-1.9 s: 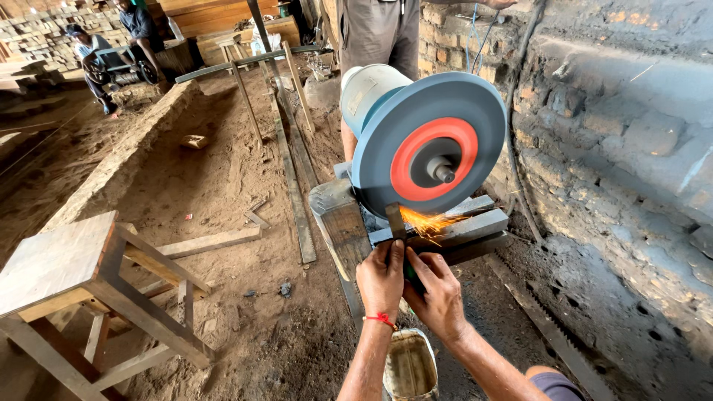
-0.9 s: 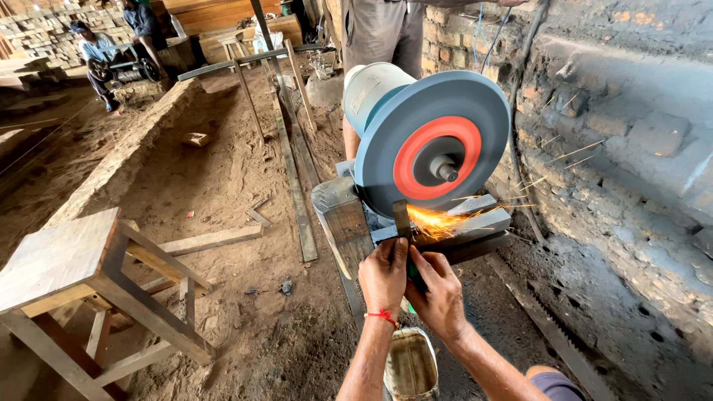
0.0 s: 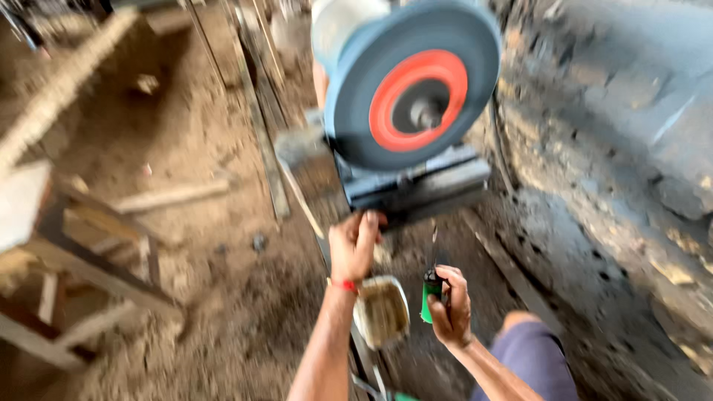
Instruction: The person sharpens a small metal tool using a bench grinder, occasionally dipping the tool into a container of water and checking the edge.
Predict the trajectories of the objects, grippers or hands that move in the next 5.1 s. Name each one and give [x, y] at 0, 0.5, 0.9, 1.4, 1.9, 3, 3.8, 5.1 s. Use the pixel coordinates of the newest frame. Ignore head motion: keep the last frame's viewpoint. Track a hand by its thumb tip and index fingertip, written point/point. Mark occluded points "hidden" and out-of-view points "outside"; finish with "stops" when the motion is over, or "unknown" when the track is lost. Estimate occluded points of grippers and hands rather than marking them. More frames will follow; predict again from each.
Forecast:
wide chisel with green handle: [432, 278] [399, 326] [393, 323] [399, 322] [438, 332] [419, 275] [398, 269] [395, 244]
left hand: [372, 212]/[383, 221] [375, 216]/[379, 228] [372, 211]/[375, 224] [372, 209]/[377, 220] [374, 211]/[382, 224] [399, 263]/[404, 254] [377, 267]/[378, 258] [383, 230]/[374, 225]
right hand: [431, 288]/[437, 266] [403, 335]/[405, 322] [399, 325]/[398, 323] [405, 323]/[407, 319] [453, 346]/[438, 324] [435, 293]/[421, 264] [414, 288]/[404, 258] [388, 267]/[408, 241]

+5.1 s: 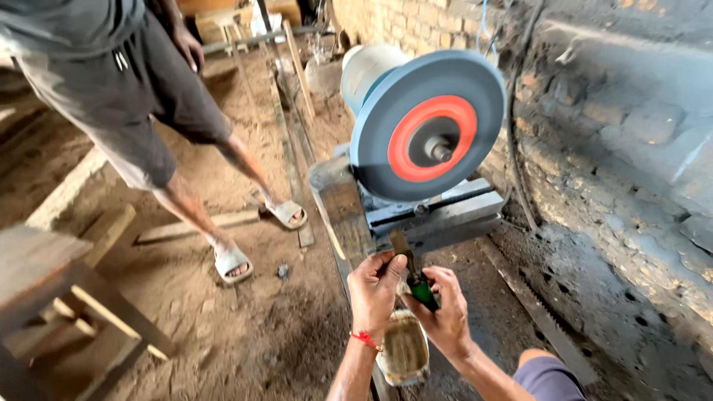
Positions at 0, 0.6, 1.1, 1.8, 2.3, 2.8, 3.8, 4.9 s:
wide chisel with green handle: [413, 273] [404, 234] stops
left hand: [401, 259]/[393, 254] [394, 219]/[394, 219] stops
right hand: [406, 296]/[426, 271] [404, 260]/[414, 232] stops

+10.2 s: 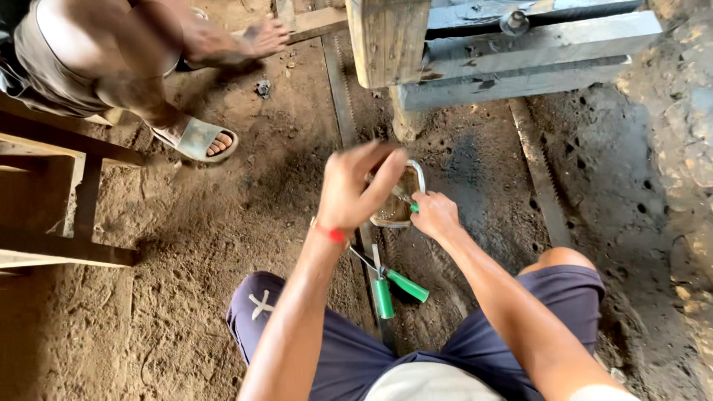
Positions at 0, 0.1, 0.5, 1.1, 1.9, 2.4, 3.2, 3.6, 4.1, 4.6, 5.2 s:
wide chisel with green handle: [411, 204] [406, 205] [398, 200] [397, 194] [378, 228] [363, 218] [314, 202] [320, 203] [324, 195] [380, 180] [473, 74]
left hand: [399, 157]/[400, 149] [362, 188]/[362, 188] [331, 203]/[334, 202] [332, 199]/[335, 195] [360, 207]/[362, 199] [344, 199]/[344, 192] [295, 186]/[295, 180] [297, 182]/[297, 170] [306, 178]/[313, 168] [372, 153]/[371, 156] [473, 28]/[465, 29]
right hand: [417, 215]/[416, 202] [413, 210]/[412, 203] [406, 200]/[403, 198] [403, 194]/[402, 192] [386, 240]/[381, 222] [374, 229]/[366, 210] [324, 217]/[318, 195] [316, 220]/[323, 193] [320, 217]/[338, 189] [367, 199]/[392, 172] [455, 117]/[490, 73]

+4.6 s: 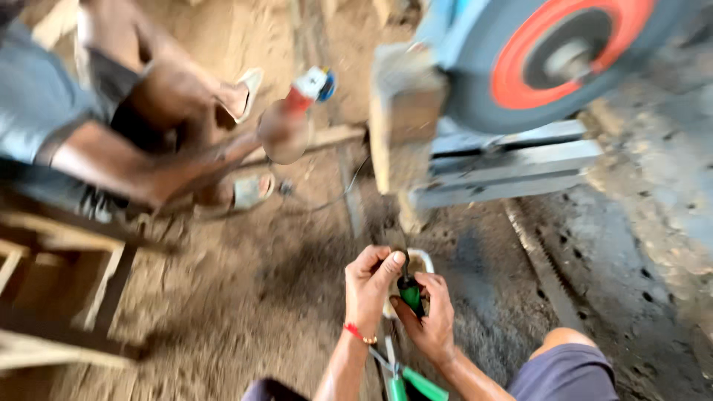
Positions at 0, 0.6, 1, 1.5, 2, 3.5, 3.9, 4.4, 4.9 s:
wide chisel with green handle: [408, 282] [486, 202] [479, 183] [481, 180] stops
left hand: [400, 258]/[398, 260] [483, 172]/[476, 170] [474, 155]/[469, 157] [477, 150]/[469, 151] stops
right hand: [395, 299]/[418, 275] [474, 233]/[500, 201] [468, 218]/[494, 184] stops

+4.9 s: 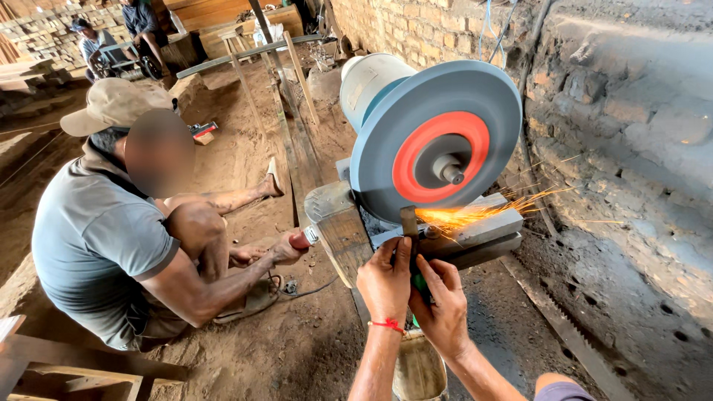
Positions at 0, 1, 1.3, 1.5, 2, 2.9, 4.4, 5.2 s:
wide chisel with green handle: [414, 257] [414, 258] [415, 257] [414, 257] [411, 257] [414, 256] [433, 375] [424, 373]
left hand: [405, 239]/[400, 240] [403, 238]/[400, 240] [405, 237]/[402, 239] [406, 237]/[403, 239] [402, 238]/[398, 240] [405, 236]/[402, 236] [332, 374]/[336, 370] [337, 381]/[340, 376]
right hand: [415, 288]/[422, 258] [415, 289]/[422, 257] [415, 288]/[422, 256] [414, 288]/[421, 256] [414, 289]/[420, 256] [414, 286]/[421, 255] [441, 394]/[438, 374] [428, 378]/[426, 369]

